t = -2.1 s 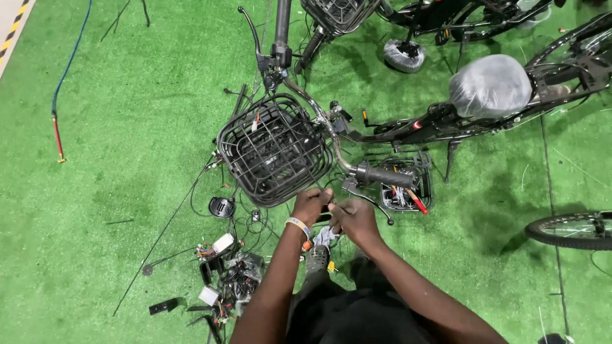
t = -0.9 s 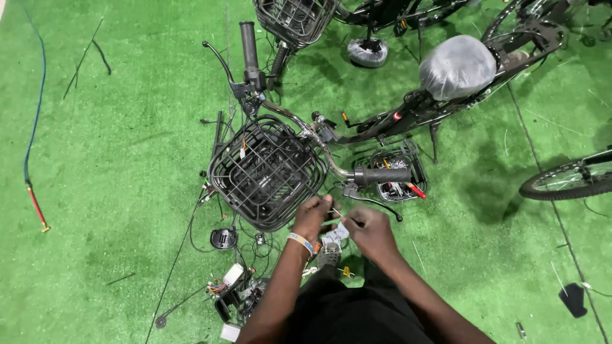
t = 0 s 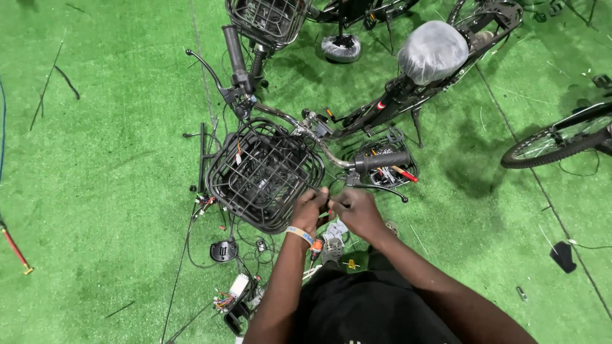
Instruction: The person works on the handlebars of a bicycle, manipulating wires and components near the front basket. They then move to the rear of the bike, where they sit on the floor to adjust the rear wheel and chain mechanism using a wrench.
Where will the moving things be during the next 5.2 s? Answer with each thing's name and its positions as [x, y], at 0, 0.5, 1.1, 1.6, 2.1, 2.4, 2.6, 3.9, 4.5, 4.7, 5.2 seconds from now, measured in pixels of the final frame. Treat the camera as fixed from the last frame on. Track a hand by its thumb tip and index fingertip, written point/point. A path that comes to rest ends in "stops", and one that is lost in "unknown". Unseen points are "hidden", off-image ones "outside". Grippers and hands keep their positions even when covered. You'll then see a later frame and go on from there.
black brake cable: [332, 200] [328, 201] [318, 202] [323, 198] [324, 203] [318, 202] [313, 207] [317, 201] [311, 195] [312, 194] [326, 191]
left hand: [326, 190]/[326, 197] [309, 185]/[311, 191] [304, 186]/[305, 192] [313, 184]/[314, 190] [293, 183]/[297, 185] [297, 182]/[300, 186] [300, 192]/[303, 197] [302, 183]/[305, 189] [290, 177]/[294, 181] [292, 176]/[297, 180] [311, 176]/[315, 181]
right hand: [332, 206]/[335, 206] [342, 208]/[344, 209] [330, 207]/[330, 208] [327, 202]/[328, 205] [346, 210]/[347, 214] [334, 205]/[334, 207] [319, 211]/[323, 209] [329, 210]/[328, 209] [324, 200]/[322, 198] [327, 203]/[325, 205] [336, 196]/[339, 197]

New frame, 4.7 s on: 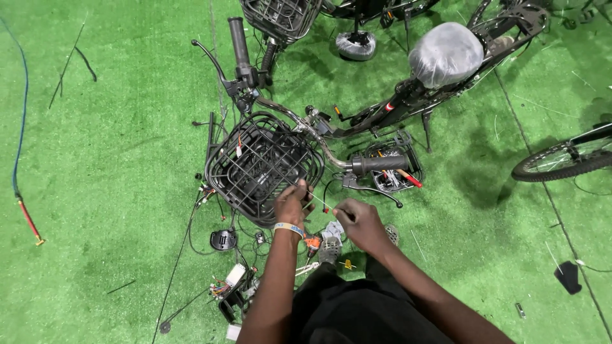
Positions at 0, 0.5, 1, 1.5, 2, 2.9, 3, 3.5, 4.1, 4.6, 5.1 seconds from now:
black brake cable: [321, 202] [335, 198] [341, 196] [340, 200] [340, 203] [330, 194] [331, 192] [336, 189] [333, 185] [342, 189] [336, 186]
left hand: [301, 181]/[306, 186] [321, 183]/[325, 188] [331, 186]/[332, 190] [324, 192]/[323, 196] [323, 194]/[323, 197] [310, 186]/[311, 191] [308, 184]/[310, 189] [320, 181]/[323, 188] [314, 178]/[316, 183] [333, 180]/[333, 188] [337, 182]/[337, 185]
right hand: [336, 213]/[335, 215] [346, 204]/[349, 205] [353, 194]/[353, 196] [361, 195]/[367, 195] [359, 190]/[360, 188] [348, 189]/[352, 188] [343, 190]/[348, 189] [344, 189]/[347, 191] [351, 197]/[361, 189] [349, 191]/[359, 186] [353, 191]/[360, 184]

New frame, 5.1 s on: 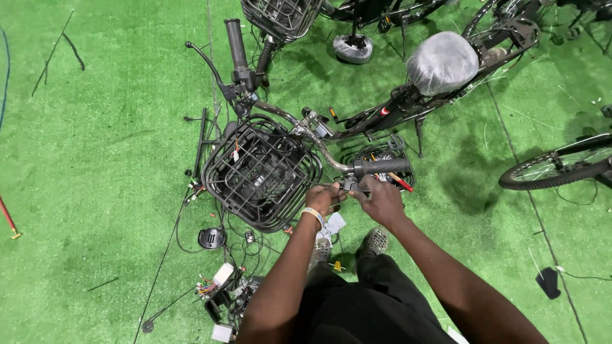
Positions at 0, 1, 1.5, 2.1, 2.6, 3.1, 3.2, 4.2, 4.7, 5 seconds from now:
black brake cable: [337, 188] [318, 185] [340, 155] [338, 126] [397, 158] [494, 47] [497, 48] [290, 139] [325, 125] [327, 145]
bicycle handlebar with front wire basket: [300, 128] [297, 126] [300, 117] [313, 112] [327, 107] [315, 126] [319, 123] [353, 93] stops
left hand: [338, 184]/[337, 187] [322, 181]/[302, 177] [339, 153]/[337, 142] [334, 116]/[320, 112] [372, 165]/[366, 150] [290, 195]/[297, 190] [300, 191]/[303, 182] [267, 132]/[280, 120] [314, 142]/[326, 140] [320, 165]/[317, 169]
right hand: [354, 195]/[362, 188] [358, 180]/[360, 179] [356, 176]/[361, 176] [364, 158]/[353, 149] [424, 163]/[419, 165] outside outside [396, 163]/[386, 161] [338, 105]/[323, 88] [343, 136]/[339, 132]

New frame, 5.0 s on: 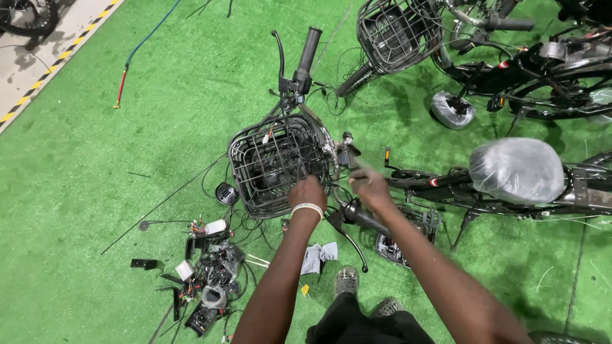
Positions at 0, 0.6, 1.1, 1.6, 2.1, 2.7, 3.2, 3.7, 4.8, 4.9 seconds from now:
black brake cable: [335, 179] [351, 198] [349, 198] [369, 202] [376, 199] [383, 197] [385, 201] [392, 199] [354, 177] [349, 176]
left hand: [317, 192]/[315, 193] [339, 198]/[337, 202] [333, 194]/[331, 200] [341, 196]/[339, 185] [358, 182]/[353, 176] [364, 173]/[370, 175] [366, 195]/[373, 187] [376, 181]/[372, 183] [343, 191]/[343, 187] [342, 189]/[342, 186]
right hand: [351, 179]/[353, 173] [352, 198]/[360, 186] [357, 200]/[357, 204] [413, 225]/[413, 225] [407, 207]/[417, 211] [392, 212]/[397, 217] [399, 210]/[405, 216] [412, 213]/[409, 221] [360, 174]/[360, 161] [357, 170]/[354, 165]

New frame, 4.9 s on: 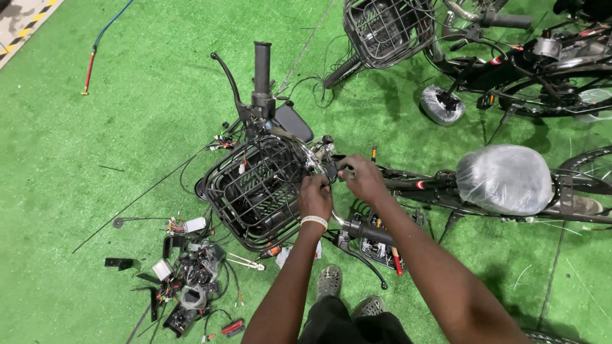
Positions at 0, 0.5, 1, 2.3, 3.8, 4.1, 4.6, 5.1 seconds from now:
black brake cable: [334, 176] [347, 177] [338, 183] [331, 193] [332, 208] [313, 199] [317, 206] [333, 171]
bicycle handlebar with front wire basket: [312, 159] [312, 159] [312, 159] [312, 159] [309, 144] [308, 130] [321, 141] [324, 133]
left hand: [326, 189]/[325, 186] [331, 192]/[329, 180] [322, 188]/[319, 191] [319, 184]/[318, 178] [309, 219]/[274, 198] [272, 193]/[251, 165] [290, 198]/[268, 169] [307, 196]/[279, 180]
right hand: [342, 170]/[339, 165] [361, 171]/[364, 174] [351, 169]/[347, 169] [341, 194]/[339, 192] [339, 208]/[337, 204] [317, 209]/[318, 206] [321, 214]/[319, 209] [340, 170]/[338, 165]

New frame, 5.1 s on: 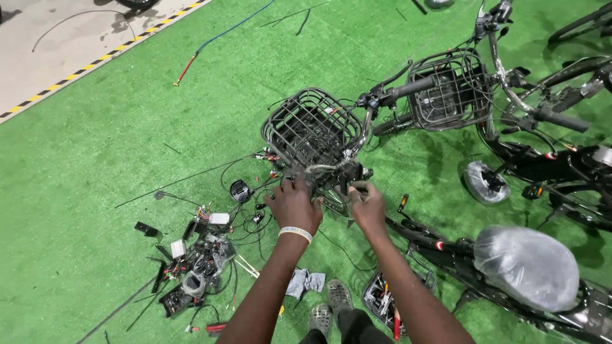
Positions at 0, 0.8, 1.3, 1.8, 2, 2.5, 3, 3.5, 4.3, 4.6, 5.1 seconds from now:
black brake cable: [348, 194] [334, 173] [328, 176] [338, 162] [337, 162] [339, 161] [375, 224] [318, 218] [315, 215] [310, 223] [309, 229]
bicycle handlebar with front wire basket: [348, 155] [351, 168] [352, 169] [350, 176] [350, 176] [350, 174] [345, 162] [319, 137] stops
left hand: [319, 204]/[299, 183] [318, 152]/[323, 152] [302, 150]/[304, 147] [326, 210]/[299, 180] [328, 211]/[298, 178] [327, 207]/[296, 177] [323, 203]/[304, 175] [364, 267]/[358, 248] [359, 200]/[356, 189] [360, 201]/[359, 198] [364, 207]/[362, 205]
right hand: [353, 190]/[353, 186] [352, 175]/[350, 172] [353, 177]/[353, 174] [341, 163]/[341, 159] [340, 161]/[340, 158] [342, 163]/[341, 156] [383, 220]/[382, 216] [392, 255]/[391, 253] [382, 229]/[381, 229] [391, 224]/[390, 220] [399, 231]/[397, 229]

